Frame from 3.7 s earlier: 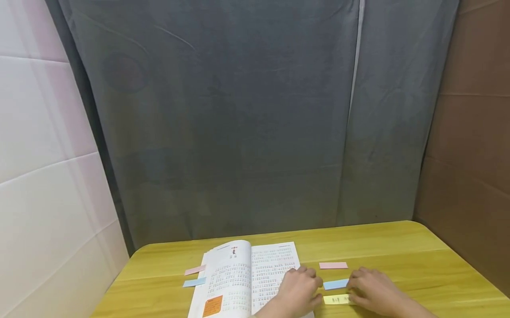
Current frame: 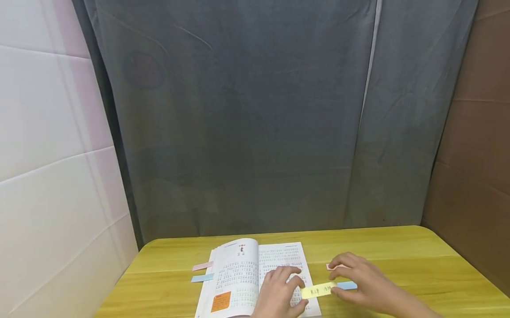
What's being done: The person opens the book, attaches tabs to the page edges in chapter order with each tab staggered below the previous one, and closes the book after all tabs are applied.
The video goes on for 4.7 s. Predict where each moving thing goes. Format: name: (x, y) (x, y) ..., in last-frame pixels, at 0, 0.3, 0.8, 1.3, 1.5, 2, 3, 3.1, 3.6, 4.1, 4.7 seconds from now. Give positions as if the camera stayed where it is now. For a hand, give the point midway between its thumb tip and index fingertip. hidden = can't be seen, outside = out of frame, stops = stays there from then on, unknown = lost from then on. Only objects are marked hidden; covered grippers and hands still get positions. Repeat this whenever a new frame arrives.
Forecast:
yellow sticky tab with handwriting: (319, 290) (319, 290) (319, 294) (319, 295) (321, 295) (324, 295) (332, 274) (333, 269) (343, 263) (350, 257) (350, 257)
yellow sticky tab pad: (319, 291) (319, 290) (319, 295) (319, 296) (320, 297) (323, 299) (336, 303) (341, 306) (357, 313) (358, 316) hidden
left hand: (293, 292) (293, 292) (295, 293) (295, 294) (296, 294) (299, 295) (311, 299) (317, 303) (336, 311) (342, 314) (341, 316)
right hand: (318, 283) (318, 283) (321, 289) (323, 292) (324, 294) (327, 295) (339, 279) (340, 275) (347, 269) (358, 266) (360, 266)

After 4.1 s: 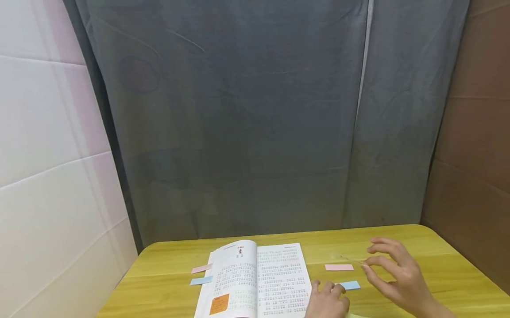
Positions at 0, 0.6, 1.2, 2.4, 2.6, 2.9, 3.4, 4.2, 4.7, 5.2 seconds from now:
yellow sticky tab with handwriting: (346, 258) (346, 258) (343, 258) (320, 288) (321, 288) (320, 285) (319, 285) (320, 286) stops
left hand: (340, 315) (340, 317) (324, 312) (279, 295) (283, 299) (288, 297) (293, 299) (301, 304) stops
right hand: (354, 266) (355, 267) (349, 265) (320, 283) stops

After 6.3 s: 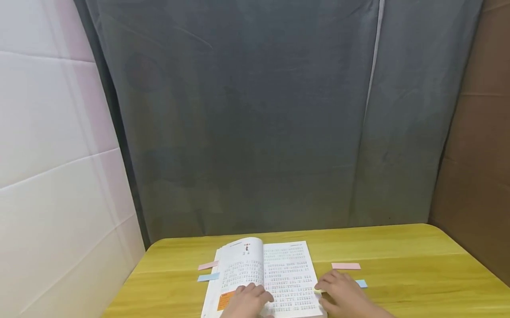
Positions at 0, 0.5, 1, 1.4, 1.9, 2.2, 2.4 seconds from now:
left hand: (263, 310) (230, 310) (226, 308) (219, 308) (205, 294) (212, 286) (219, 283)
right hand: (306, 292) (299, 302) (300, 305) (301, 305) (302, 305) (300, 303) (299, 300)

